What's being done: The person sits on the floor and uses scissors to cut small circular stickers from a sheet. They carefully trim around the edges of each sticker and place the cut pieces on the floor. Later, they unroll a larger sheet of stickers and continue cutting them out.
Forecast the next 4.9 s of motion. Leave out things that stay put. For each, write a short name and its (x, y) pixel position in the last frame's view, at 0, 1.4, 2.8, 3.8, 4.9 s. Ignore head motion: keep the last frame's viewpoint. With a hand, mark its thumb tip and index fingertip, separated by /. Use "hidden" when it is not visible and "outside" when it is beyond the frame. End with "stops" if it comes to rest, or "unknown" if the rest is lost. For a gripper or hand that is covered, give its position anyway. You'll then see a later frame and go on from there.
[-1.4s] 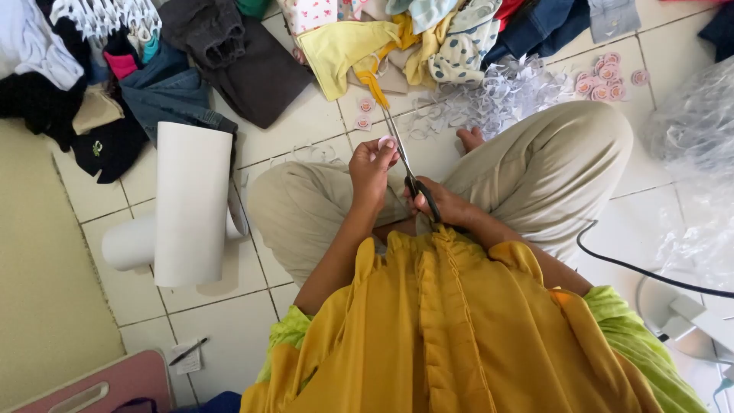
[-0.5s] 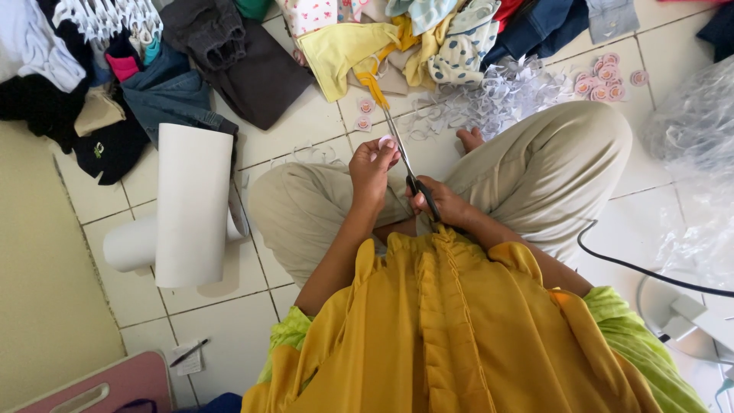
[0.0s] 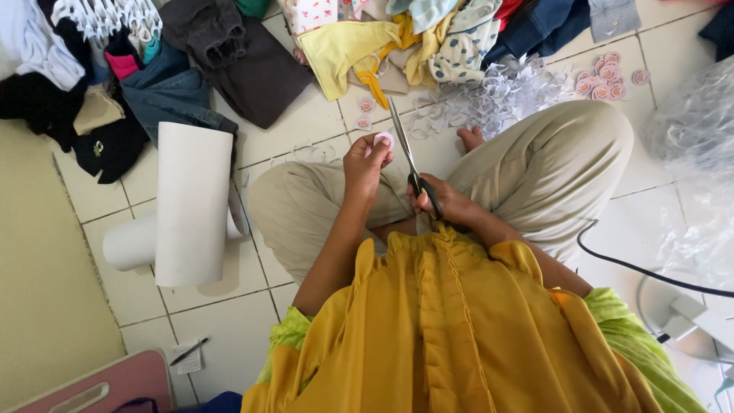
black-handled scissors: (415, 177) (415, 175) (413, 184) (439, 125) (427, 125)
round pink sticker: (383, 141) (389, 150) (384, 155) (422, 111) hidden
left hand: (389, 140)/(386, 139) (394, 150)/(391, 150) (389, 155)/(384, 159) (425, 108)/(423, 103) (434, 93)/(439, 79)
right hand: (420, 196)/(410, 194) (420, 190)/(414, 197) (421, 198)/(415, 202) (430, 132)/(429, 146) (417, 143)/(425, 151)

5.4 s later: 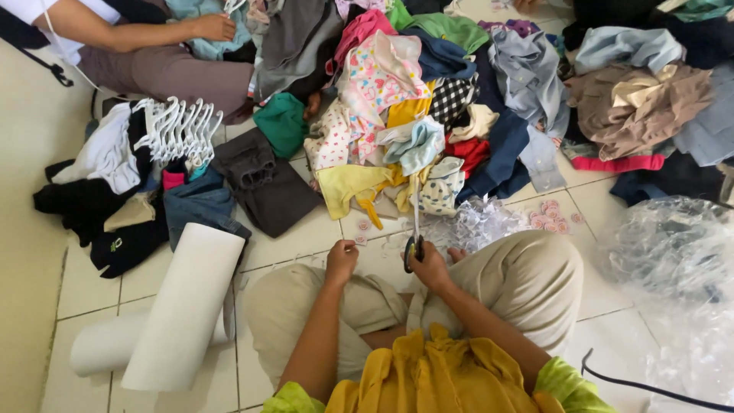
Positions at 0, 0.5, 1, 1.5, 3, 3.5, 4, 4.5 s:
black-handled scissors: (416, 237) (418, 236) (416, 227) (417, 226) (427, 215) (431, 214) (422, 218) (392, 258)
pink sticker on white square backing: (360, 240) (360, 240) hidden hidden (395, 240) (396, 237) (390, 229) (340, 214)
pink sticker on white square backing: (364, 225) (364, 225) (364, 225) hidden (404, 236) (416, 233) (408, 223) (355, 200)
left hand: (355, 249)/(354, 243) (343, 242)/(339, 239) (366, 242)/(361, 228) (361, 243)/(357, 231) (401, 246)/(395, 229) (402, 247)/(396, 226) (392, 233)/(385, 239) (343, 215)/(343, 220)
right hand: (408, 253)/(417, 251) (408, 251)/(417, 253) (407, 246)/(418, 245) (409, 244)/(422, 243) (403, 253)/(409, 239) (410, 236)/(421, 234) (401, 239)/(412, 240) (386, 289)/(394, 264)

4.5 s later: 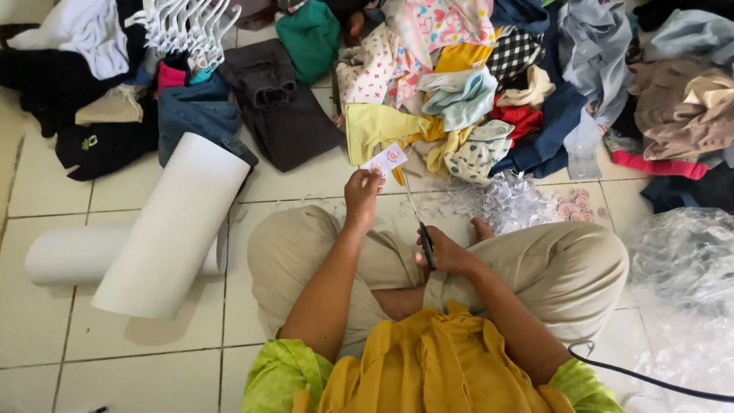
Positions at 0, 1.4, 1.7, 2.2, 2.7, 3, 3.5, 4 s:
black-handled scissors: (421, 226) (418, 221) (418, 220) (419, 221) (434, 210) stops
pink sticker on white square backing: (375, 168) (393, 181) (393, 181) (392, 183) (374, 173) (355, 183) (354, 186) hidden
pink sticker on white square backing: (392, 156) (414, 175) (412, 176) (409, 176) (396, 176) stops
left hand: (380, 170)/(377, 175) (396, 187)/(393, 191) (393, 188)/(390, 192) (392, 188)/(389, 193) (375, 178)/(374, 185) (359, 183)/(355, 184) (355, 186)/(347, 188) (382, 183)/(376, 174)
right hand: (412, 258)/(419, 233) (416, 240)/(416, 242) (416, 237)/(418, 247) (418, 234)/(423, 247) (427, 219)/(427, 231) stops

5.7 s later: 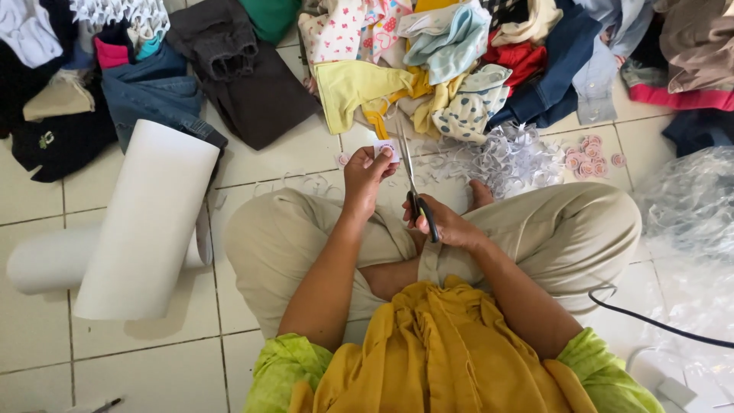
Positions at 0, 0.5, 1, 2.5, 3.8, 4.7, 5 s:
right hand: (417, 219)/(407, 210) (418, 219)/(405, 213) (417, 219)/(405, 213) (416, 213)/(410, 219) stops

